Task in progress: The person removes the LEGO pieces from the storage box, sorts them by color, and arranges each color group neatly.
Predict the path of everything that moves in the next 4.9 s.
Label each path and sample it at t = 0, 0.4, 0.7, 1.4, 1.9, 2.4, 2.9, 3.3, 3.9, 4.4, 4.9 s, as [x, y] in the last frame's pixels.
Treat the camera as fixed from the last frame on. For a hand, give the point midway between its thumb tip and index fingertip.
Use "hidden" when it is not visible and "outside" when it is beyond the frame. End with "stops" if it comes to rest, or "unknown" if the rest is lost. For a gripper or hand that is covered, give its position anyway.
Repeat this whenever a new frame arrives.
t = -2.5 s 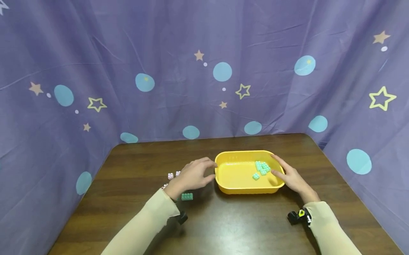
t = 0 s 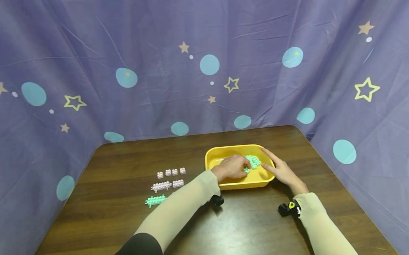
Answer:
small square green brick: [247, 170] [247, 169] [246, 167] [233, 165] [216, 170] [199, 179] [192, 189] [191, 191] [190, 192] stops
left hand: [244, 173] [244, 172] [243, 170] [230, 167] [214, 172] [198, 181] [190, 191] [188, 193] [187, 194] [203, 175] [241, 165]

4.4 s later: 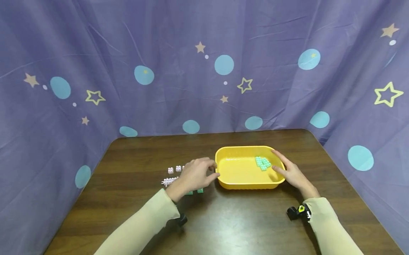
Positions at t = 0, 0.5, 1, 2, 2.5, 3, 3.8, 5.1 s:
small square green brick: [263, 168] [263, 168] [264, 167] [266, 167] [266, 169] [264, 169] [241, 171] [173, 198]
left hand: [214, 172] [251, 165] [262, 164] [260, 169] [259, 170] [259, 170] [237, 172] [169, 199]

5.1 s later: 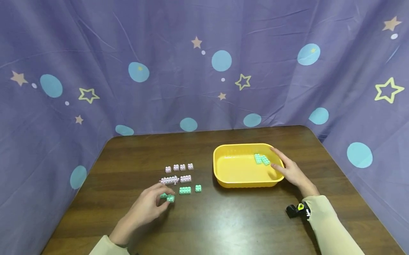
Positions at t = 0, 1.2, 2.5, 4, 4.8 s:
small square green brick: [171, 198] [164, 204] stops
left hand: [167, 199] [161, 205] [200, 170] [255, 159] [255, 162]

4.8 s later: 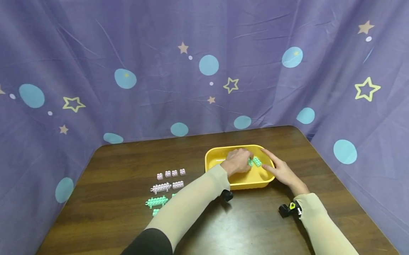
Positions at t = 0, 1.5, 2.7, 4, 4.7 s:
rectangular green brick: [251, 162] [231, 154] [180, 185] [167, 213] [167, 215]
left hand: [246, 164] [228, 156] [177, 185] [164, 214] [164, 215]

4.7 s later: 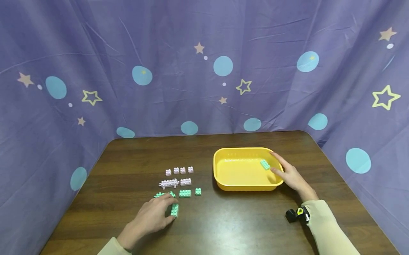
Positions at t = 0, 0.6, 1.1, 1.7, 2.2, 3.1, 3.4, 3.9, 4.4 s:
left hand: [172, 210] [174, 210] [196, 184] [246, 162] [258, 161] [265, 165] [265, 165] [261, 167] [259, 166]

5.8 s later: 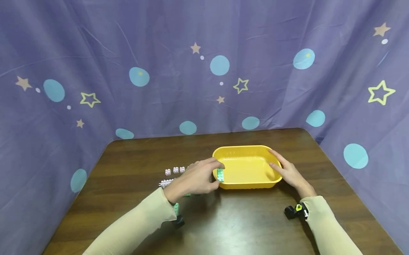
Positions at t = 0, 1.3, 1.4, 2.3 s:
rectangular green brick: [220, 175] [187, 205] stops
left hand: [217, 175] [183, 206] stops

